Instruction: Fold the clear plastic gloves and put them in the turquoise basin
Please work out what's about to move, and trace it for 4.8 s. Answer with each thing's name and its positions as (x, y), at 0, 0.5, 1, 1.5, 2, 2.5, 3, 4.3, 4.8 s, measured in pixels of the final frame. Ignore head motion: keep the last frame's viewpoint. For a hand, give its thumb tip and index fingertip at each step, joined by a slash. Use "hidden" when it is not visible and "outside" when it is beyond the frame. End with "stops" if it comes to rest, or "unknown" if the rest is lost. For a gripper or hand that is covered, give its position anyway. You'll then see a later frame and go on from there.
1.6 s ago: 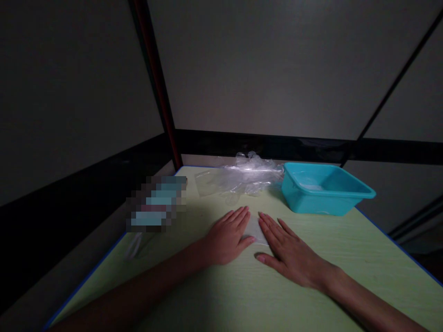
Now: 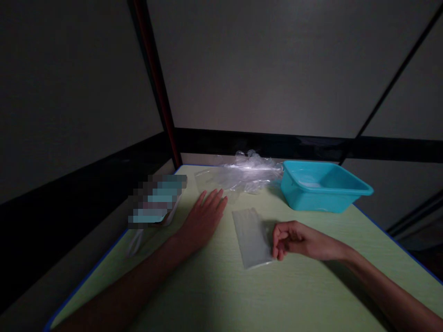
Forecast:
left hand: (222, 214)/(229, 201) (262, 293)/(275, 254) (263, 302)/(274, 259) unknown
right hand: (278, 248)/(277, 251) (280, 232)/(265, 225) (280, 234)/(266, 229) (280, 234)/(265, 229) (280, 235)/(263, 230) (281, 236)/(263, 229) (279, 235)/(262, 228) (266, 265)/(247, 233) (267, 253)/(250, 223)

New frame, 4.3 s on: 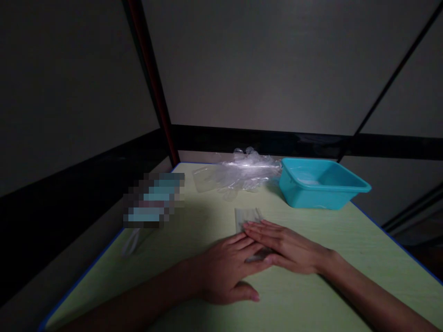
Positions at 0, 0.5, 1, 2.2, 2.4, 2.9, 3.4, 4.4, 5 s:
left hand: (263, 306)/(278, 262) (262, 308)/(277, 262) (264, 321)/(279, 264) (261, 328)/(278, 264) (262, 328)/(279, 265) (260, 325)/(279, 265) (261, 325)/(280, 266) (242, 255)/(248, 240) (243, 263)/(248, 242)
right hand: (264, 263)/(245, 231) (265, 251)/(248, 221) (273, 241)/(249, 226) (252, 248)/(232, 227) (250, 243)/(232, 221) (248, 235)/(232, 213) (245, 226)/(233, 205) (275, 277)/(272, 273) (272, 266)/(283, 271)

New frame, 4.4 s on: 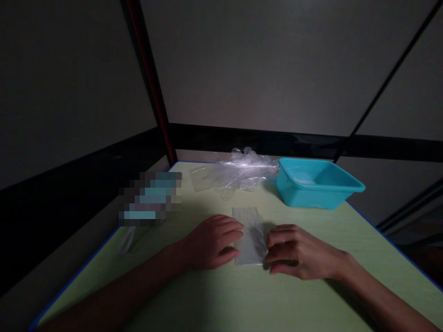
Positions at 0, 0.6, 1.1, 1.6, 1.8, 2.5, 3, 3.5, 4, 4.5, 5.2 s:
folded clear plastic glove: (250, 236) (249, 235) (249, 235) (249, 232) (249, 231) (249, 224) (247, 217) (246, 219) (241, 222) (245, 220) (245, 225)
left hand: (238, 253)/(244, 238) (239, 261)/(244, 240) (239, 262)/(243, 241) (241, 263)/(245, 240) (239, 245)/(246, 240) (238, 234)/(233, 246) (232, 221)/(229, 204) (235, 228)/(229, 201) (236, 229)/(229, 201) (238, 227)/(231, 206) (241, 248)/(247, 220)
right hand: (270, 274)/(267, 270) (268, 263)/(278, 268) (267, 261)/(275, 267) (274, 251)/(266, 252) (272, 257)/(264, 248) (261, 232)/(264, 240) (250, 214)/(257, 216) (253, 212)/(255, 204) (238, 243)/(234, 210) (234, 257)/(231, 216) unknown

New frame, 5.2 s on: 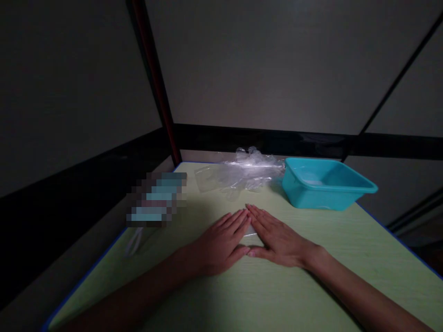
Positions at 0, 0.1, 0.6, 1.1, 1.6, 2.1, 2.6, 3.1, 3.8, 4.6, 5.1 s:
left hand: (248, 251)/(253, 221) (247, 252)/(253, 222) (241, 264)/(255, 233) (242, 257)/(253, 224) (241, 256)/(254, 226) (236, 243)/(245, 227) (242, 248)/(251, 227) (238, 245)/(247, 235) (242, 250)/(252, 226) (242, 228)/(248, 225) (242, 215)/(242, 222)

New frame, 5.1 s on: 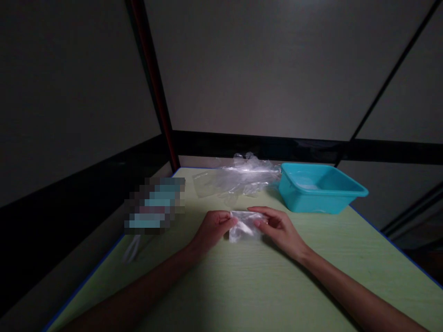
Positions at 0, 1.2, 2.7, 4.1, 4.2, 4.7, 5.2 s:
folded clear plastic glove: (246, 226) (248, 224) (243, 216) (237, 216) (238, 218) (244, 223) (263, 197)
left hand: (241, 220)/(240, 228) (241, 229)/(244, 217) (239, 223)/(233, 200) (231, 214)/(242, 212) (231, 215)/(242, 209) (239, 217)/(250, 213) (247, 206)/(257, 210)
right hand: (254, 222)/(248, 212) (250, 228)/(246, 215) (257, 213)/(254, 198) (252, 245)/(237, 228) (257, 232)/(249, 209) (254, 220)/(246, 210) (271, 196)/(264, 186)

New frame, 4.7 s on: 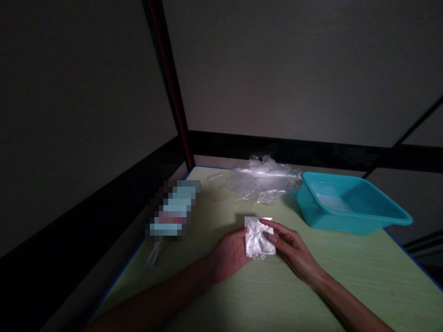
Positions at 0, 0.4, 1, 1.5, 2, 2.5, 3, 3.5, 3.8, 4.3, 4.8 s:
folded clear plastic glove: (259, 237) (282, 215) (364, 180) (362, 182) (365, 203) (324, 228) (314, 233) (316, 234) (313, 235) (312, 238) (310, 244)
turquoise plastic basin: (350, 204) (350, 204) (350, 204) (360, 210) (374, 220) (372, 233) (379, 242) (378, 240) (379, 240) (380, 244) (384, 250)
left hand: (253, 230)/(266, 227) (263, 221)/(273, 225) (299, 196)/(295, 195) unknown
right hand: (270, 238)/(261, 223) (292, 216)/(284, 202) (377, 177)/(367, 166) (374, 180)/(362, 170) (381, 201)/(360, 195) (335, 226)/(313, 230) (316, 235)/(298, 232) (317, 227)/(299, 227) (314, 229)/(297, 224) (323, 261)/(295, 232) (320, 263)/(292, 239)

